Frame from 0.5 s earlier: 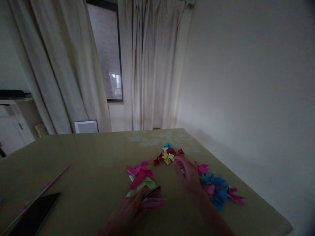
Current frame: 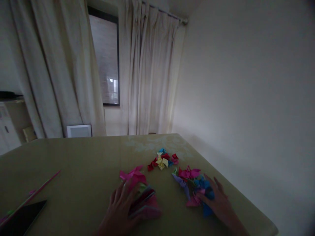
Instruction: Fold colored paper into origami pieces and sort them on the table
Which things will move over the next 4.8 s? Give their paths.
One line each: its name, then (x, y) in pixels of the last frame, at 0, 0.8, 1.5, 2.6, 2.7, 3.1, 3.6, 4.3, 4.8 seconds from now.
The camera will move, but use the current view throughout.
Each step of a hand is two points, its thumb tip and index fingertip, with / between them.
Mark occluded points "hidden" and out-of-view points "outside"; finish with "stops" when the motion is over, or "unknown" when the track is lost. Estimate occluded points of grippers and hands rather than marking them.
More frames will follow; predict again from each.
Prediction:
stack of folded paper airplanes, mostly pink: (145, 205) (174, 205) (163, 200) (153, 168) (154, 165) (153, 161) (154, 159) (156, 158) (153, 155)
magenta origami pinwheel: (133, 177) (161, 181) (158, 179) (149, 188) stops
lavender paper crane: (183, 185) (168, 173) (155, 152) stops
magenta paper crane: (190, 173) (156, 155) hidden hidden hidden hidden hidden hidden hidden
left hand: (142, 210)/(140, 184) (166, 206)/(170, 188) (152, 162)/(150, 157) (146, 178)/(144, 165) (147, 172)/(146, 159) (144, 158)/(148, 159) (141, 153)/(144, 158) (146, 159)/(147, 163) (136, 151)/(137, 153)
right hand: (200, 190)/(204, 176) (151, 156)/(151, 153) (162, 206)/(158, 181) (159, 169)/(159, 172) (160, 167)/(158, 170) (160, 169)/(162, 159) (164, 164)/(162, 167) (164, 164)/(161, 161) (165, 162)/(162, 163)

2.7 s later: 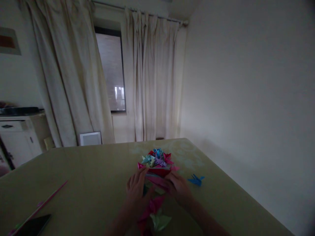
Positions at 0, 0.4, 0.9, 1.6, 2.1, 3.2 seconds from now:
stack of folded paper airplanes, mostly pink: (158, 177) (157, 173) (158, 171) (160, 170) (157, 166) (156, 175)
left hand: (151, 185)/(149, 170) (147, 170)/(151, 170) (144, 164)/(147, 168) (149, 171)/(150, 175) (138, 161)/(139, 164) (143, 169)/(145, 171)
right hand: (165, 180)/(164, 183) (166, 183)/(167, 170) (170, 177)/(168, 179) (169, 177)/(166, 173) (170, 175)/(168, 175) (169, 178)/(166, 172)

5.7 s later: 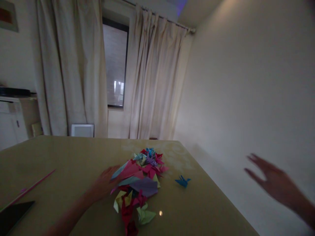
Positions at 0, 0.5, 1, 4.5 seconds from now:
stack of folded paper airplanes, mostly pink: (129, 173) (126, 177) (127, 174) (129, 181)
lavender paper crane: (151, 161) (151, 161) (151, 160) (134, 165)
left hand: (120, 177)/(121, 169) (107, 187)/(115, 178) (108, 184)/(115, 175) (121, 221)/(127, 194)
right hand: (228, 168)/(227, 163) (162, 186)/(159, 173) (152, 165)/(154, 158) (130, 157)/(132, 154)

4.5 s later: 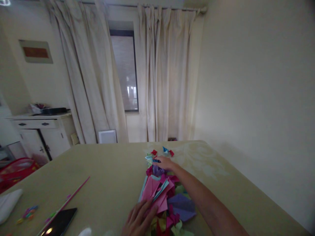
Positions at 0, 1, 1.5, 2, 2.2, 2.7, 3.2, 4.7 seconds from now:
stack of folded paper airplanes, mostly pink: (157, 191) (168, 197) (164, 181) (164, 181) (164, 181) (164, 181) (191, 222) (167, 217)
light blue paper airplane: (161, 190) (166, 190) (160, 174) (160, 174) (160, 174) (160, 174) hidden hidden
lavender paper airplane: (182, 206) (201, 205) (193, 192) (193, 192) (193, 192) (193, 192) hidden (154, 165)
left hand: (154, 235)/(156, 206) (154, 180)/(153, 175) (131, 199)/(133, 188) (134, 201)/(135, 186) (131, 200)/(133, 184) unknown
right hand: (153, 163)/(154, 159) (174, 235)/(166, 204) (160, 157)/(163, 153) (146, 156)/(147, 153) (139, 170)/(138, 169) (184, 181)/(182, 169) (163, 184)/(163, 177) (185, 192)/(183, 194)

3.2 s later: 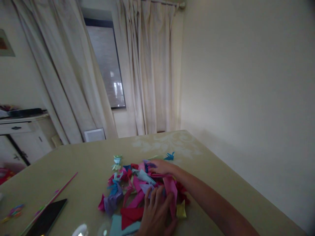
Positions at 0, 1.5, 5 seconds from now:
stack of folded paper airplanes, mostly pink: (170, 191) (152, 193) (158, 196)
left hand: (171, 212)/(172, 193) (147, 192)/(152, 185) (153, 197)/(156, 186)
right hand: (147, 167)/(148, 162) (165, 170)/(163, 172) (158, 180)/(157, 176)

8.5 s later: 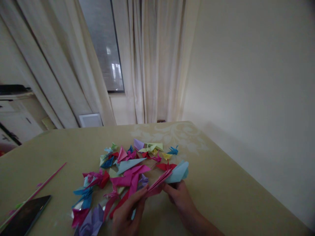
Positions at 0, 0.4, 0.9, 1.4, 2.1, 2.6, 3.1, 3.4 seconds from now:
stack of folded paper airplanes, mostly pink: (158, 184) (164, 179) (163, 180) (158, 180) (174, 162) (175, 166) (164, 181) (158, 192)
light blue paper airplane: (178, 173) (168, 183) (158, 190) (158, 187) (168, 168) (167, 170) (155, 186) (149, 191)
light blue paper airplane: hidden hidden hidden hidden (129, 229) (136, 187) (142, 204) (149, 211)
left hand: (145, 198)/(147, 190) (155, 209)/(158, 199) (145, 196)/(146, 189) (146, 193)/(146, 186) (132, 214)/(130, 207) (126, 189)/(133, 186) (145, 197)/(139, 195) (151, 203)/(147, 187)
right hand: (160, 181)/(160, 176) (152, 202)/(154, 198) (162, 180)/(168, 186) (163, 177)/(163, 184) (174, 168)/(176, 167) (170, 173)/(171, 163) (159, 188)/(158, 177) (154, 203)/(154, 184)

